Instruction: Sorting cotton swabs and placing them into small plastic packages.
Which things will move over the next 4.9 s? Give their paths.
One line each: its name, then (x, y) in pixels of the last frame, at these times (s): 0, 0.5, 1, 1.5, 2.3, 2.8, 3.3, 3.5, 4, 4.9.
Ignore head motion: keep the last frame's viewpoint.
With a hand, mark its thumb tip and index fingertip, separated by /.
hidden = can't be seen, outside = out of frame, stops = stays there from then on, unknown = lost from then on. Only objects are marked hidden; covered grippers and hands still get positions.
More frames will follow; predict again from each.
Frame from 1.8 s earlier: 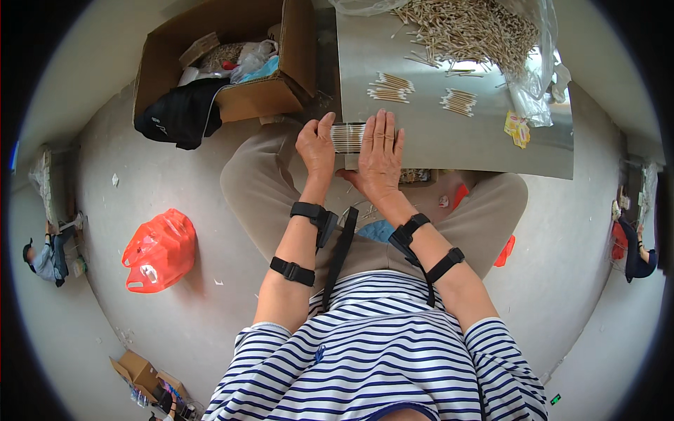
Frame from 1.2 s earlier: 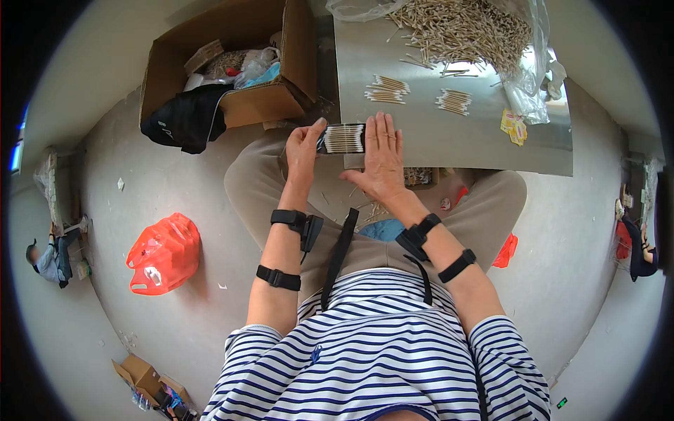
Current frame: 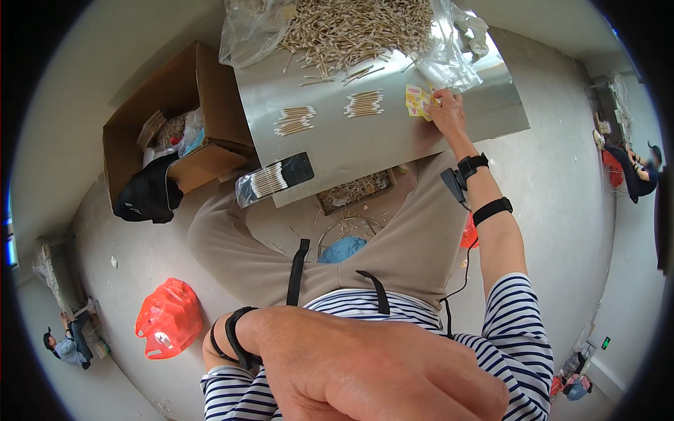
small clear plastic bag of cotton swabs: (263, 182) (263, 182) (263, 182) (263, 182) (263, 182) (197, 211) (210, 205) (215, 202) (217, 202) (225, 199)
yellow paper label: (427, 103) (430, 94) (428, 94) (450, 80) (292, 190) (293, 173) (284, 176) (287, 173) (277, 177) (268, 181)
left hand: outside outside (358, 331)/(399, 332) (279, 205)/(280, 199) (284, 197)/(284, 197) (252, 175)/(255, 177) (257, 168)/(269, 176) stops
right hand: (425, 105)/(436, 97) (439, 106)/(436, 97) (426, 91)/(441, 93) (448, 81)/(456, 81) (303, 186)/(305, 187) (303, 168)/(307, 173) (296, 169)/(300, 175) (299, 168)/(301, 173) (291, 171)/(294, 177) (287, 172)/(292, 176)

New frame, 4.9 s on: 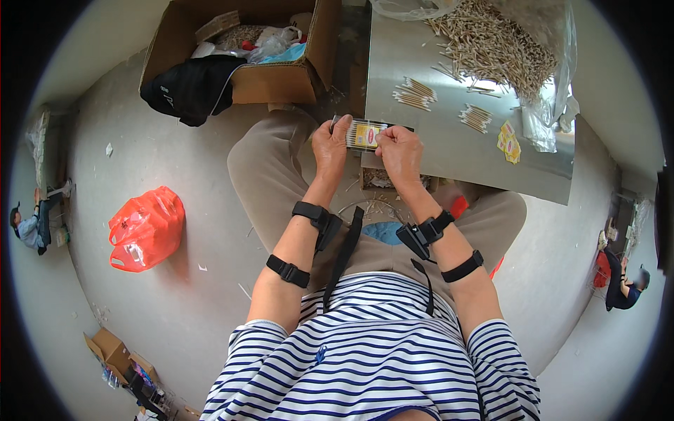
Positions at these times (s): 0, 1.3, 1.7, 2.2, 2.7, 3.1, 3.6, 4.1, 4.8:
small clear plastic bag of cotton swabs: (358, 135) (360, 134) (362, 135) (373, 136) stops
bunch of cotton swabs: (415, 94) (415, 94) (415, 94) (415, 94) (408, 106) (408, 118) (417, 133) (427, 137) (413, 134)
left hand: (347, 115)/(348, 123) (346, 116)/(348, 128) (347, 116)/(348, 128) (320, 112)/(314, 118) (366, 134)/(361, 123) (395, 163)/(392, 115) (396, 178)/(409, 121) (398, 175)/(416, 120) (387, 171)/(398, 119)
right hand: (377, 134)/(379, 141) (380, 130)/(383, 131) (391, 128)/(389, 127) (409, 122)/(426, 99) (396, 134)/(414, 98) (400, 147)/(416, 111) (404, 172)/(423, 125) (414, 179)/(448, 127) (402, 172)/(428, 119)

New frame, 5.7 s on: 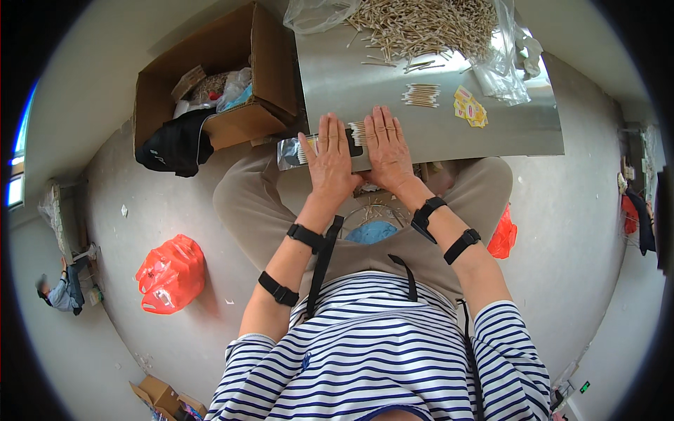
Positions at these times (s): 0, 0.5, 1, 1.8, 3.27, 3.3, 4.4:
left hand: (360, 176)/(341, 121) (358, 176)/(347, 119) (359, 177)/(344, 121) (356, 159)/(353, 123) (360, 163)/(355, 123) (359, 165)/(354, 123) (357, 174)/(340, 126)
right hand: (363, 168)/(369, 115) (360, 169)/(366, 118) (361, 168)/(364, 122) (375, 178)/(394, 130) (372, 168)/(366, 117) (369, 169)/(364, 118) (362, 171)/(365, 119)

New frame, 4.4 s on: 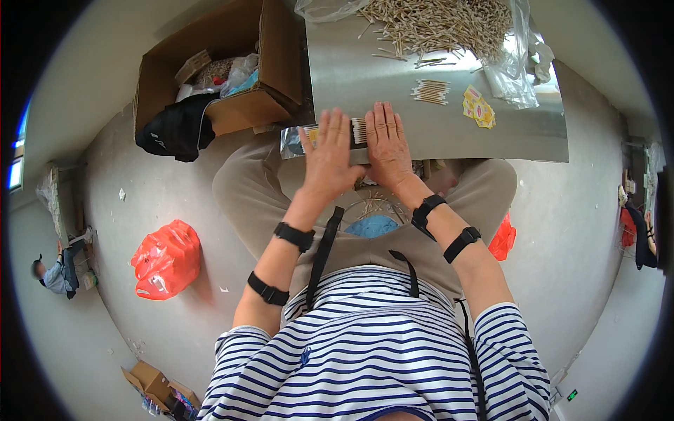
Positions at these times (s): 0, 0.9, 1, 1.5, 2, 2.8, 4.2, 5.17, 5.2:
small clear plastic bag of cotton swabs: (298, 141) (298, 141) (298, 141) (298, 141) (298, 141) (298, 141) (298, 141) (320, 137) (320, 137)
bunch of cotton swabs: (360, 131) (359, 129) (359, 129) (359, 133) (358, 133) (359, 133) (358, 133) (342, 138) (341, 138)
left hand: (359, 166)/(345, 117) (347, 157)/(357, 147) (347, 155)/(356, 146) (350, 152)/(355, 138) (352, 151)/(355, 136) (350, 144)/(353, 128) (354, 164)/(343, 118) (323, 110)/(319, 124) (324, 110)/(318, 126)
right hand: (365, 163)/(370, 112) (363, 163)/(369, 112) (363, 163)/(369, 112) (365, 160)/(369, 111) (367, 159)/(368, 112) (365, 160)/(368, 112) (361, 164)/(369, 113) (338, 174)/(347, 119) (336, 175)/(345, 119)

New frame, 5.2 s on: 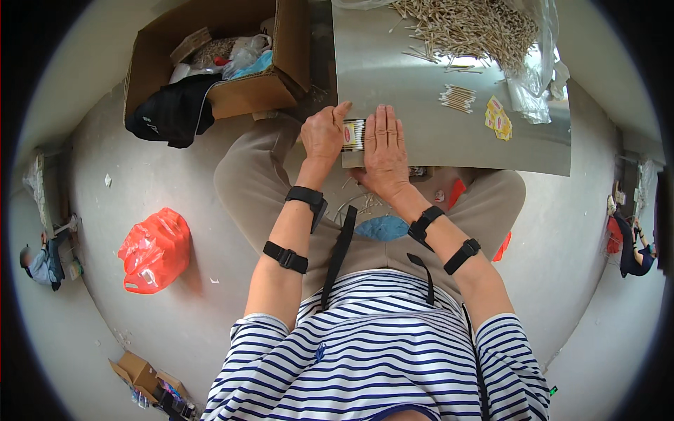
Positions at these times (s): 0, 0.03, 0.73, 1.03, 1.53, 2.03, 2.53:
left hand: (347, 103)/(338, 116) (348, 103)/(337, 118) (351, 104)/(336, 119) (323, 99)/(315, 119) (319, 105)/(319, 126) (317, 104)/(316, 124) (341, 104)/(328, 118)
right hand: (354, 171)/(373, 115) (352, 171)/(371, 116) (360, 171)/(391, 113) stops

